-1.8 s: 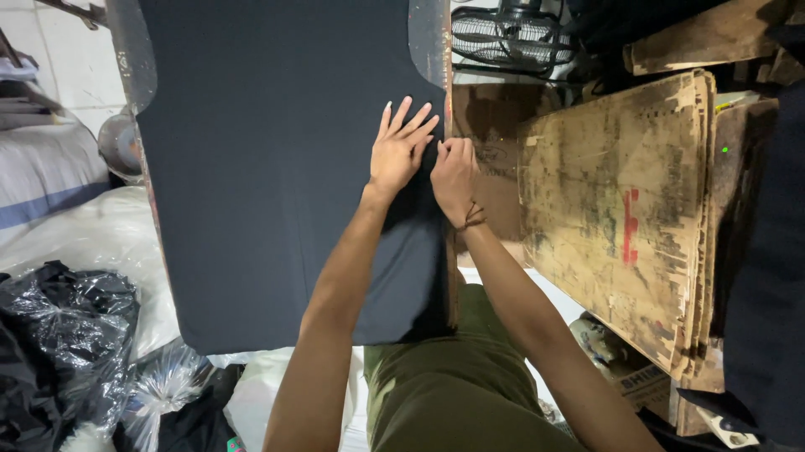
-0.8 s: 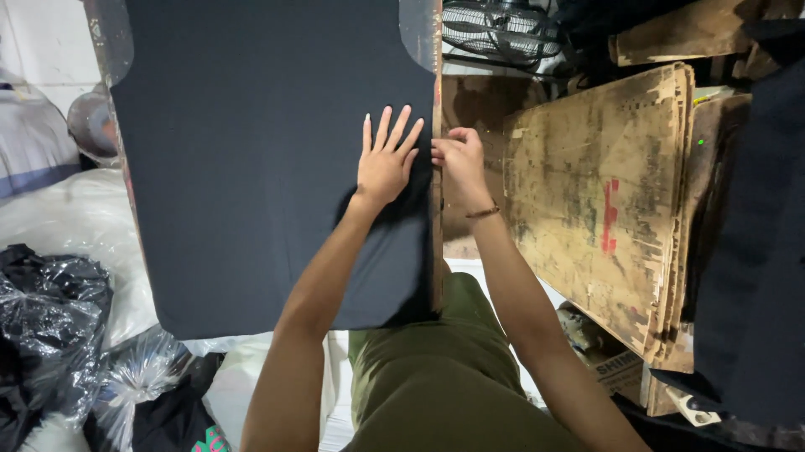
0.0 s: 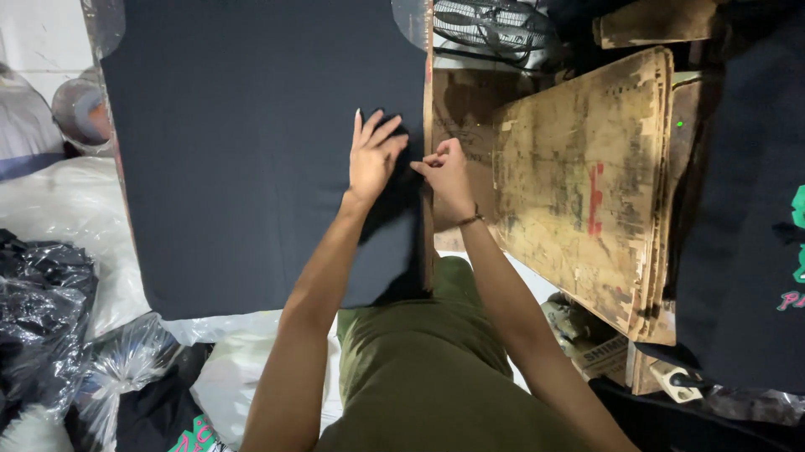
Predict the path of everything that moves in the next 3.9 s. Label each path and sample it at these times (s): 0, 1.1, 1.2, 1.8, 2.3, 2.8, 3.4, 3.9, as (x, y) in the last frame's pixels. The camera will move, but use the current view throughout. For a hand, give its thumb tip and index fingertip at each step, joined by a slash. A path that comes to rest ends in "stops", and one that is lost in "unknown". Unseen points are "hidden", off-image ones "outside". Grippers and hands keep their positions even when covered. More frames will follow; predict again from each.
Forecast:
black fabric shirt panel: (269, 98) (272, 104) (272, 107) (278, 114) (280, 121) (285, 125) (284, 124) (278, 122)
left hand: (406, 144)/(408, 138) (415, 184)/(423, 158) (415, 183)/(422, 158) (413, 197)/(419, 172) (416, 204)/(422, 177) (415, 202)/(427, 188) stops
right hand: (413, 163)/(437, 153) (416, 193)/(438, 180) (415, 197)/(436, 181) (419, 209)/(438, 193) (427, 205)/(444, 194) (433, 205)/(449, 195) (430, 186)/(436, 183) (431, 193)/(434, 199)

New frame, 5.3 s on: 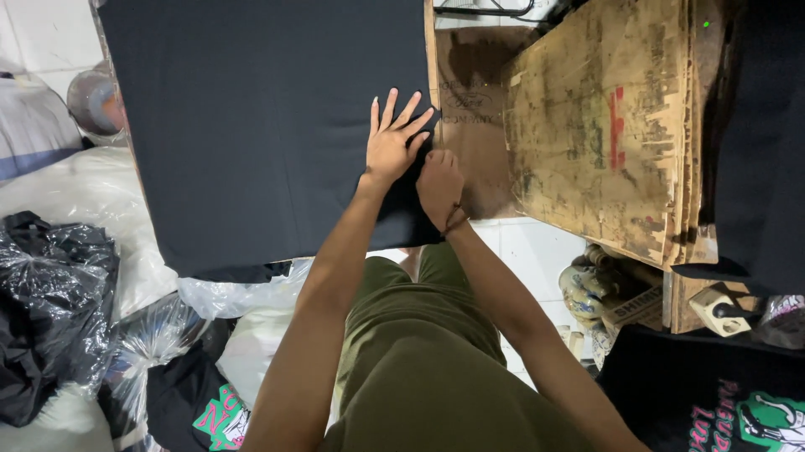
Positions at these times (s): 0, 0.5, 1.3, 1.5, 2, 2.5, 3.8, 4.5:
black fabric shirt panel: (270, 50) (268, 53) (268, 62) (268, 63) (270, 65) (275, 74) (274, 110) (265, 105)
left hand: (428, 133)/(434, 109) (429, 134)/(433, 109) (421, 170)/(425, 148) (420, 170)/(426, 148) (428, 175)/(432, 151) (430, 183)/(432, 155) (459, 287)/(453, 275) (425, 272)/(423, 245)
right hand: (430, 154)/(431, 161) (427, 163)/(438, 157) (426, 168)/(432, 170) (426, 176)/(434, 180) (428, 187)/(436, 186) (433, 198)/(435, 199) (442, 208)/(443, 206) (437, 238)/(444, 239)

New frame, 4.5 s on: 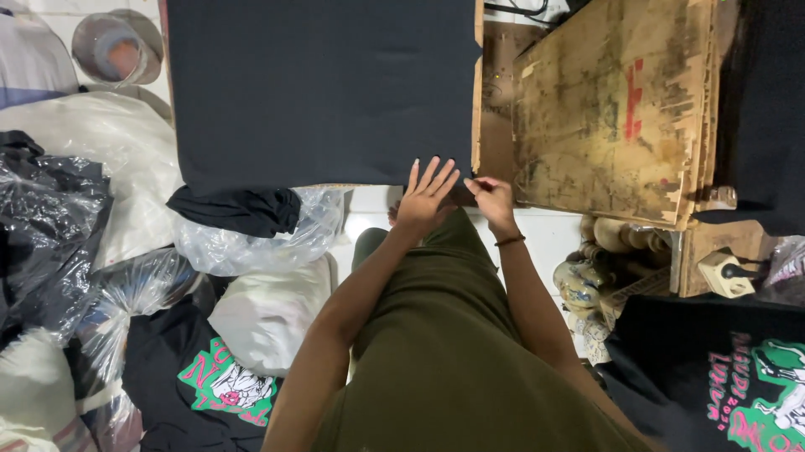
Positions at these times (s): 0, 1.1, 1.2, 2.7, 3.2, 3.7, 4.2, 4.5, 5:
black fabric shirt panel: (321, 13) outside outside outside outside outside outside outside outside
grey-topped wooden printing board: (321, 13) outside outside outside stops
left hand: (455, 206)/(460, 171) (248, 125)/(206, 104) (249, 123)/(208, 103) outside outside outside (154, 38)/outside (155, 53)/(125, 15) (148, 72)/(131, 62)
right hand: (466, 179)/(471, 181) (438, 151)/(456, 122) (423, 139)/(453, 114) outside outside (142, 14)/outside (151, 45)/outside (139, 73)/(128, 0) (149, 121)/(126, 70)

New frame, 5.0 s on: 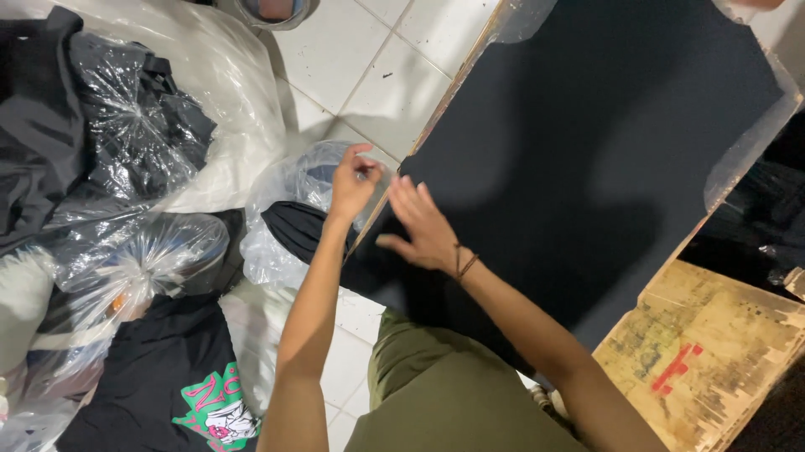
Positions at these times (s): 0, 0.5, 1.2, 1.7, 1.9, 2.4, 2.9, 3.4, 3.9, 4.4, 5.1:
black fabric shirt panel: (569, 151) (575, 144) (581, 184) (593, 190) (596, 192) (610, 187) (607, 165) (616, 154) (610, 145) (624, 136) (600, 173)
grey-topped wooden printing board: (569, 148) (575, 140) (559, 168) (551, 163) (546, 161) (555, 166) stops
left hand: (382, 169)/(372, 149) (353, 234)/(359, 232) (372, 237)/(368, 241) (374, 235)/(366, 240) (374, 235)/(365, 238) (526, 219)/(520, 184) (577, 137)/(573, 97) (607, 27)/outside outside (675, 99)/(703, 60) (448, 195)/(443, 163)
right hand: (377, 246)/(388, 190) (355, 307)/(364, 259) (446, 353)/(436, 328) (620, 288)/(656, 288) (642, 298)/(676, 309) (662, 279)/(700, 294) (726, 192)/(764, 205) (747, 118)/(786, 112) (726, 14)/outside (695, 59)/(733, 32) (601, 275)/(629, 259)

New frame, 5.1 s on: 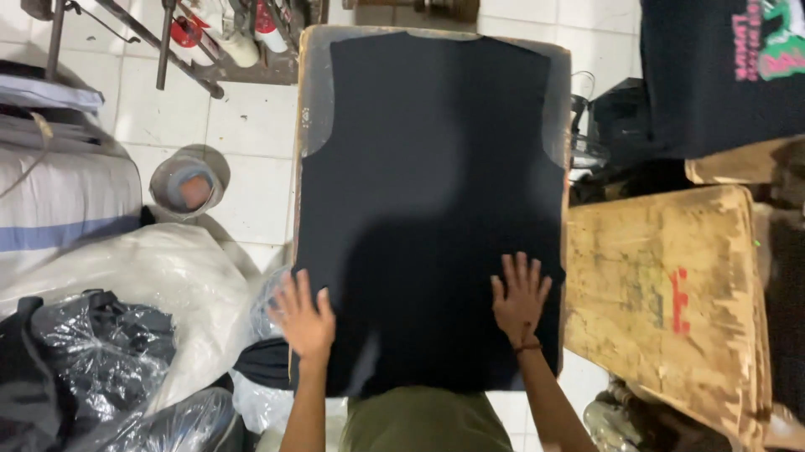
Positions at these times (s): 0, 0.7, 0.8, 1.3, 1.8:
black fabric shirt panel: (430, 207) (432, 208) (431, 212) (426, 234) (437, 232)
grey-topped wooden printing board: (430, 205) (434, 184) (434, 185) (436, 196) (436, 194)
left hand: (324, 291)/(302, 271) (290, 356)/(299, 362) (291, 364)/(298, 372) (285, 371)/(300, 368) (294, 355)/(294, 349)
right hand: (495, 279)/(505, 255) (568, 334)/(553, 336) (565, 339)/(551, 343) (570, 345)/(563, 345) (560, 349)/(556, 351)

